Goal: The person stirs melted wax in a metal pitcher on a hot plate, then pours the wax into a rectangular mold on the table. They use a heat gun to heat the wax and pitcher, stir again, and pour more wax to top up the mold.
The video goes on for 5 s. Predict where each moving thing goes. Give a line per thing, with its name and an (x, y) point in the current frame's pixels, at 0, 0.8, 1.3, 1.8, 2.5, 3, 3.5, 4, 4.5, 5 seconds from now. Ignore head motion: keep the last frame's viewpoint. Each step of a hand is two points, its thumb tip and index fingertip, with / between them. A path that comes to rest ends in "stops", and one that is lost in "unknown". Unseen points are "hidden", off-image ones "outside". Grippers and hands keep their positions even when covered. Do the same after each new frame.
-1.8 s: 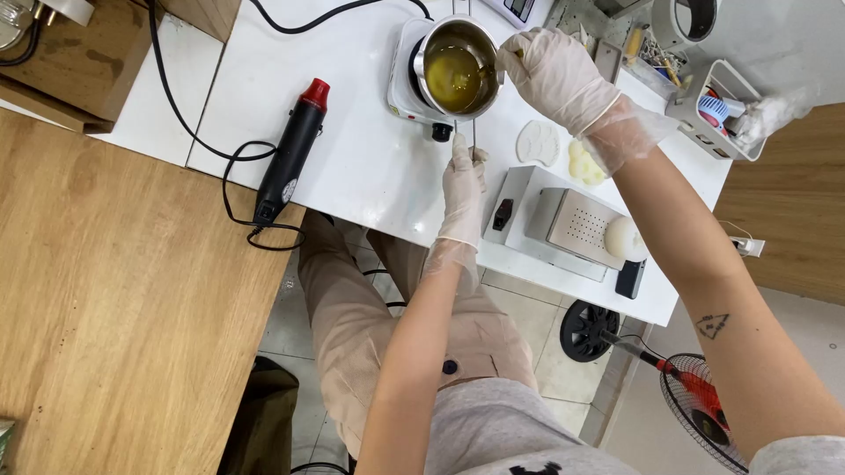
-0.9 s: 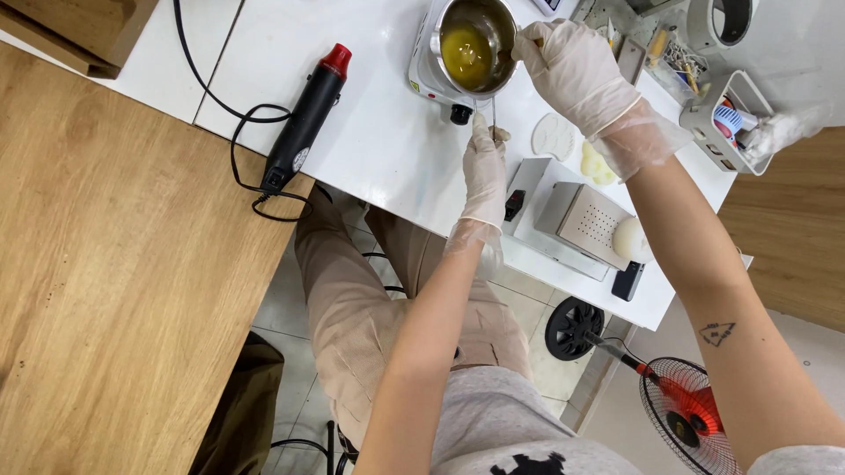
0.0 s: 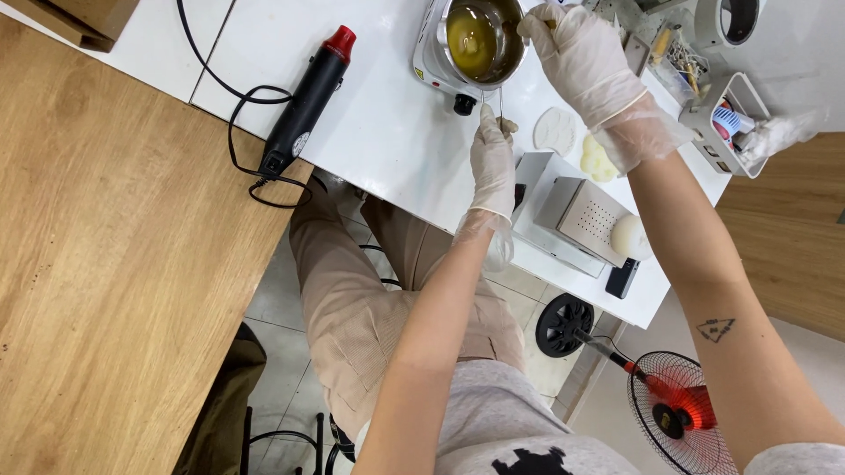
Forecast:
gold stirring spoon: (502, 32) (512, 42) (512, 56) (515, 56) (506, 70) (515, 56) (514, 44) (517, 56) (501, 71) (506, 68)
left hand: (486, 106)/(509, 131) (487, 105)/(511, 129) (485, 109)/(508, 133) (485, 110)/(507, 135) (479, 120)/(501, 147) (469, 120)/(490, 151) (467, 105)/(480, 146) (465, 101)/(473, 144) (456, 106)/(465, 145) (455, 106)/(468, 147)
right hand: (527, 22)/(529, 27) (532, 32)/(532, 31) (533, 53)/(527, 58) (530, 42)/(533, 46) (505, 67)/(504, 73) (518, 55)/(515, 69) (521, 45)/(517, 66) (520, 52)/(505, 67) (504, 69)/(495, 83) (509, 65)/(499, 82)

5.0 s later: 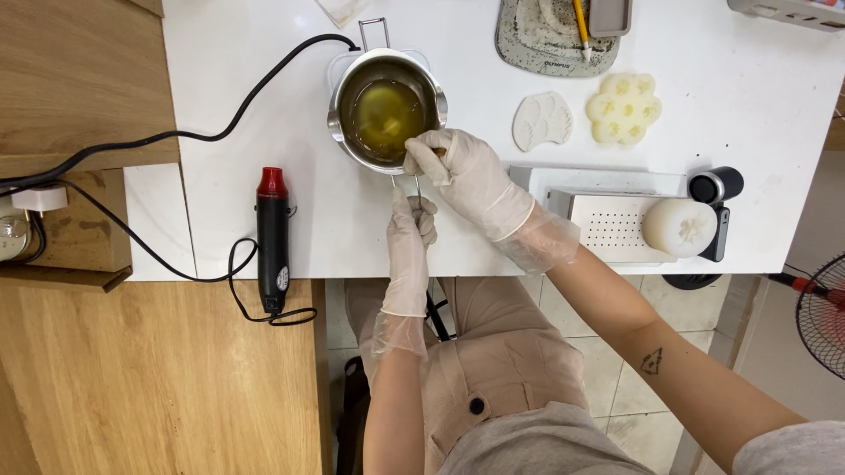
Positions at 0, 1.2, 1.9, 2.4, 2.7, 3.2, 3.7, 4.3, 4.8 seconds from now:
gold stirring spoon: (412, 150) (409, 158) (420, 147) (419, 148) (394, 145) (409, 133) (418, 129) (408, 123) (406, 110)
left hand: (394, 189)/(431, 213) (420, 198)/(431, 186) (410, 190)/(440, 206) (414, 189)/(448, 198) (424, 208)/(433, 197) (416, 196)/(441, 196) (411, 187)/(445, 200) (407, 184)/(437, 206) (405, 181)/(440, 207)
right hand: (410, 150)/(414, 165) (419, 179)/(409, 161) (425, 129)/(420, 164) (422, 134)/(419, 167) (392, 146)/(394, 177) (410, 124)/(405, 159) (440, 109)/(415, 141) (421, 109)/(404, 140) (411, 84)/(398, 121)

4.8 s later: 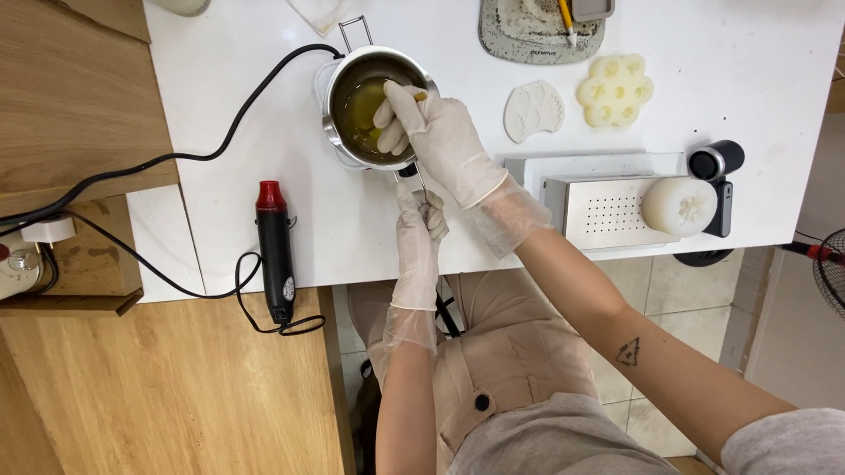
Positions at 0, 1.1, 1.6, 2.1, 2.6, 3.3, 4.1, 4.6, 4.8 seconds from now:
steel melting pitcher with wire handle: (380, 108) (379, 108) (380, 112) (367, 108) (354, 98) (353, 61) stops
gold stirring spoon: (391, 116) (400, 120) (402, 122) (388, 99) (382, 87) (395, 50) stops
round white silicone mold: (680, 206) (680, 206) (680, 206) (680, 206) (680, 206) (680, 206) (672, 174) outside outside
left hand: (398, 186)/(436, 209) (395, 186)/(432, 211) (394, 188)/(431, 213) (380, 184)/(418, 209) (357, 162)/(393, 193) (331, 155)/(354, 166) (296, 306)/(310, 291) (271, 289)/(288, 286) (267, 284)/(285, 283)
right hand: (391, 90)/(384, 129) (394, 113)/(395, 152) (400, 117)/(405, 157) (408, 83)/(404, 106) (393, 50)/(391, 71) (538, 183)/(557, 129) (659, 174)/(697, 154) outside outside

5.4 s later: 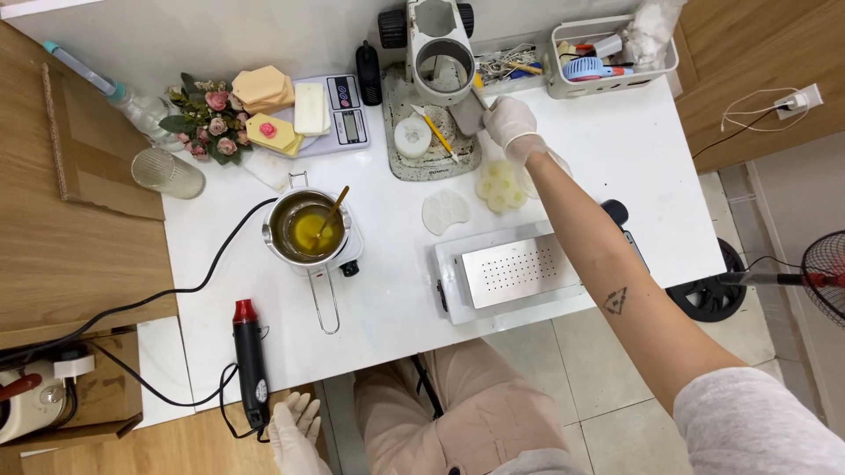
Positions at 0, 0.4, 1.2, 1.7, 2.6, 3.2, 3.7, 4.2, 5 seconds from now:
steel melting pitcher with wire handle: (306, 227) (306, 227) (296, 223) (353, 267) (424, 285) (437, 266) (439, 257) (442, 255) (445, 253)
gold stirring spoon: (330, 214) (330, 214) (330, 214) (330, 214) (448, 241) (466, 232) stops
gray rectangular mold: (467, 112) (500, 240) (472, 265) stops
left hand: (275, 405)/(292, 400) (277, 364)/(287, 355) (297, 272)/(339, 275) (344, 324)/(375, 348) (437, 364)/(448, 386) (454, 339)/(457, 356) (455, 331)/(456, 348) (458, 329)/(453, 341) (460, 328)/(454, 340)
right hand: (486, 114)/(494, 115) (519, 257)/(524, 247) (493, 281)/(505, 257) (453, 276)/(463, 227) (505, 242)/(481, 244) (534, 221)/(509, 225) (529, 217)/(505, 223) stops

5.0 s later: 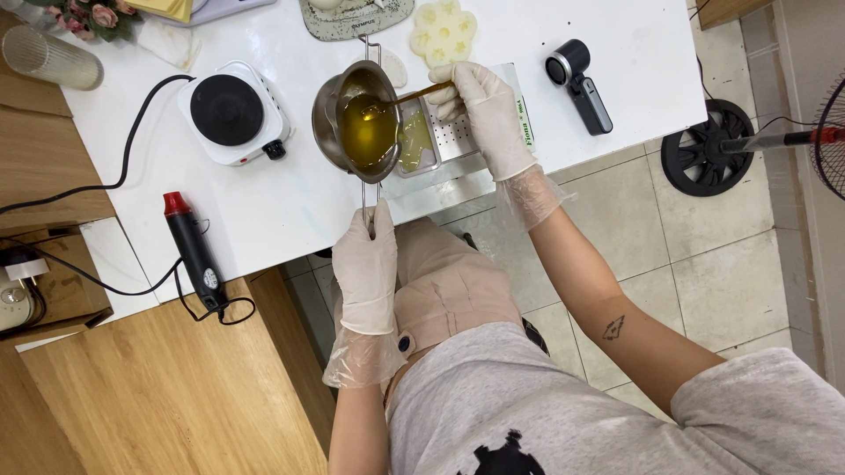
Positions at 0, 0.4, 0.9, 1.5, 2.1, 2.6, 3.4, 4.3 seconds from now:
steel melting pitcher with wire handle: (358, 121) (358, 121) (360, 119) (359, 117) (359, 117) (356, 114) (351, 112) (216, 113)
gold stirring spoon: (403, 99) (404, 97) (407, 93) (405, 93) (406, 95) (403, 93) (378, 108) (232, 107)
left hand: (384, 205)/(385, 220) (383, 204)/(383, 219) (385, 203)/(382, 215) (384, 202)/(381, 213) (384, 203)/(378, 215) (381, 198)/(382, 214) (378, 191)/(387, 212) (279, 153)/(294, 174)
right hand: (456, 68)/(434, 78) (458, 64)/(436, 76) (462, 62)/(440, 73) (462, 63)/(439, 74) (463, 61)/(440, 74) (464, 61)/(441, 73) (429, 92)/(413, 101) (409, 248)/(395, 223)

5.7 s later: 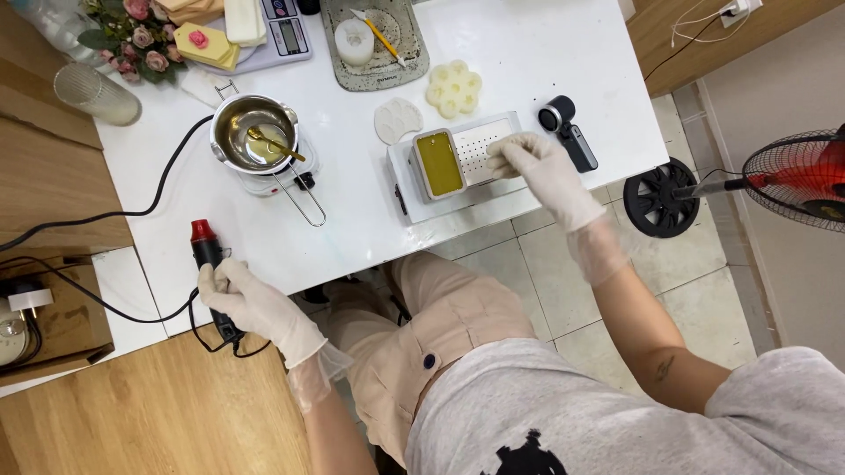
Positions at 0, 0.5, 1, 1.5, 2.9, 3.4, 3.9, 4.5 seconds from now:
left hand: (225, 262)/(209, 265) (304, 287)/(284, 283) (381, 241)/(367, 230) (409, 174)/(416, 168) (410, 166)/(420, 167) stops
right hand: (503, 147)/(490, 148) (497, 86)/(487, 88) (493, 96)/(481, 98) (486, 129)/(478, 138) (473, 135)/(465, 142) stops

